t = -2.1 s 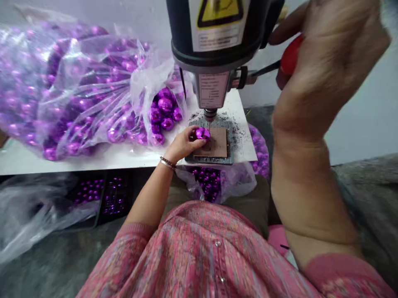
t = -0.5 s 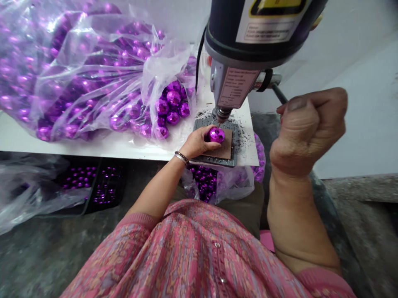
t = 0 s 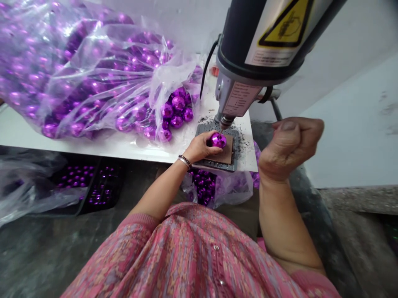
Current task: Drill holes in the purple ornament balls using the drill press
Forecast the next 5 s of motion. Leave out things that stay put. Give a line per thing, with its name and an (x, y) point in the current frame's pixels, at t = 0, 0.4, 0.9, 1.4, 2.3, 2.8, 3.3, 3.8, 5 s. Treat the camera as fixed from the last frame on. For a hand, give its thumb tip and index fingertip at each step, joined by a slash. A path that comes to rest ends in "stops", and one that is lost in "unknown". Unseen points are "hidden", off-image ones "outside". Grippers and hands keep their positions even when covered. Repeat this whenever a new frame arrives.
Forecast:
drill press lever with red knob: (279, 121) (274, 128) (330, 75) (324, 78) (319, 85) (320, 85) (322, 87) (313, 91) (279, 121)
purple ornament ball: (218, 142) (218, 142) (214, 152) hidden hidden hidden hidden hidden hidden
purple ornament ball: hidden hidden hidden hidden (196, 135) (209, 138) (214, 140) (217, 141) (218, 141)
left hand: (219, 150)/(219, 133) (219, 150)/(220, 134) (213, 163)/(216, 142) (186, 134)/(188, 126) (195, 138)/(197, 129) (212, 145)/(210, 132) (216, 149)/(216, 132) (221, 150)/(220, 139) (222, 150)/(220, 138)
right hand: (291, 124)/(273, 127) (293, 130)/(270, 131) outside/(318, 77) (379, 25)/(312, 76) (381, 37)/(311, 88) outside/(304, 74) outside/(307, 72) (371, 44)/(323, 84) (286, 127)/(274, 128)

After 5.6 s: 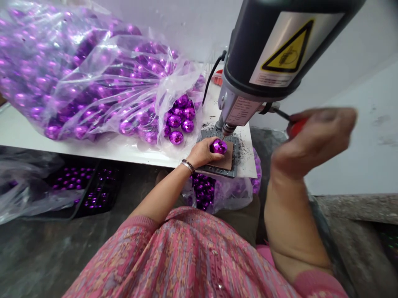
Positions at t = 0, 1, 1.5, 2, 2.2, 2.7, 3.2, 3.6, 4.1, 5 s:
drill press lever with red knob: (295, 124) (325, 91) (324, 92) (323, 93) (322, 93) (321, 95) (315, 103) (311, 109) (302, 121) (282, 126)
purple ornament ball: hidden hidden (188, 118) (211, 143) (212, 142) (217, 145) (218, 147) stops
left hand: (222, 156)/(221, 143) (197, 141)/(198, 132) (193, 133)/(193, 119) (213, 150)/(210, 138) (214, 148)/(211, 134) (216, 154)/(218, 136) (219, 157)/(221, 139) (222, 155)/(220, 140) stops
right hand: (330, 110)/(291, 120) (371, 43)/(318, 94) unknown

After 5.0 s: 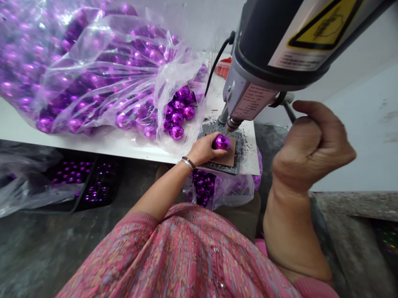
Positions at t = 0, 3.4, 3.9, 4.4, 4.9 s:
drill press lever with red knob: (295, 121) hidden (327, 108) (324, 110) (321, 114)
purple ornament ball: hidden (188, 136) (208, 139) (215, 140) (220, 142)
left hand: (224, 152)/(223, 137) (190, 135)/(187, 122) (214, 141)/(212, 136) (218, 148)/(215, 133) (221, 150)/(222, 136)

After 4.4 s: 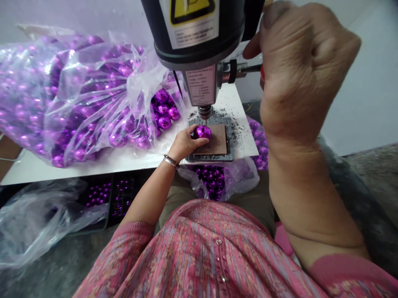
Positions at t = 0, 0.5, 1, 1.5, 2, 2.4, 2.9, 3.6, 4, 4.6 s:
drill press lever with red knob: (262, 73) (260, 78) (252, 90) (250, 98) (253, 100) (270, 63) (270, 66) (267, 69) (265, 72) (262, 75)
purple ornament ball: (203, 133) (209, 134) (210, 133) (210, 133) (211, 134) (208, 153) hidden hidden hidden hidden
purple ornament ball: hidden hidden hidden hidden hidden hidden (163, 121) (185, 134) (197, 136) (204, 133)
left hand: (207, 140)/(202, 127) (212, 142)/(210, 127) (213, 143)/(210, 128) (214, 143)/(211, 129) (214, 142)/(209, 126) (210, 165)/(212, 142) (166, 124)/(163, 113) (180, 132)/(188, 133) (198, 137)/(197, 131) (208, 138)/(204, 128)
right hand: (270, 4)/(271, 65) (271, 22)/(260, 73) (264, 82)/(237, 76) (259, 98)/(242, 85) (271, 84)/(241, 85) (305, 6)/(263, 78) (293, 10)/(260, 78) (288, 12)/(254, 66) (283, 17)/(266, 70) (272, 21)/(263, 74)

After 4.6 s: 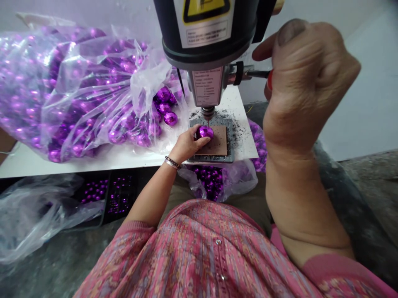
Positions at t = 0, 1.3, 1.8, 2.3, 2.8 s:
drill press lever with red knob: (270, 79) (256, 93) (248, 111) (280, 64) (280, 70)
purple ornament ball: (205, 133) (211, 134) (211, 136) (210, 152) hidden
left hand: (209, 138)/(205, 128) (215, 142)/(211, 133) (215, 142)/(212, 133) (211, 165)/(213, 144) unknown
right hand: (285, 24)/(271, 78) (263, 96)/(244, 83) (252, 112)/(239, 105) outside/(262, 65) (307, 15)/(258, 66)

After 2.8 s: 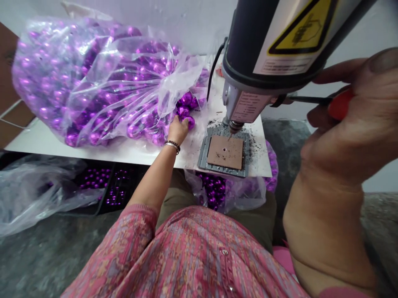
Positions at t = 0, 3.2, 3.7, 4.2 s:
drill press lever with red knob: (337, 103) (316, 124) stops
right hand: (387, 60)/(308, 94) (337, 109)/(296, 105) unknown

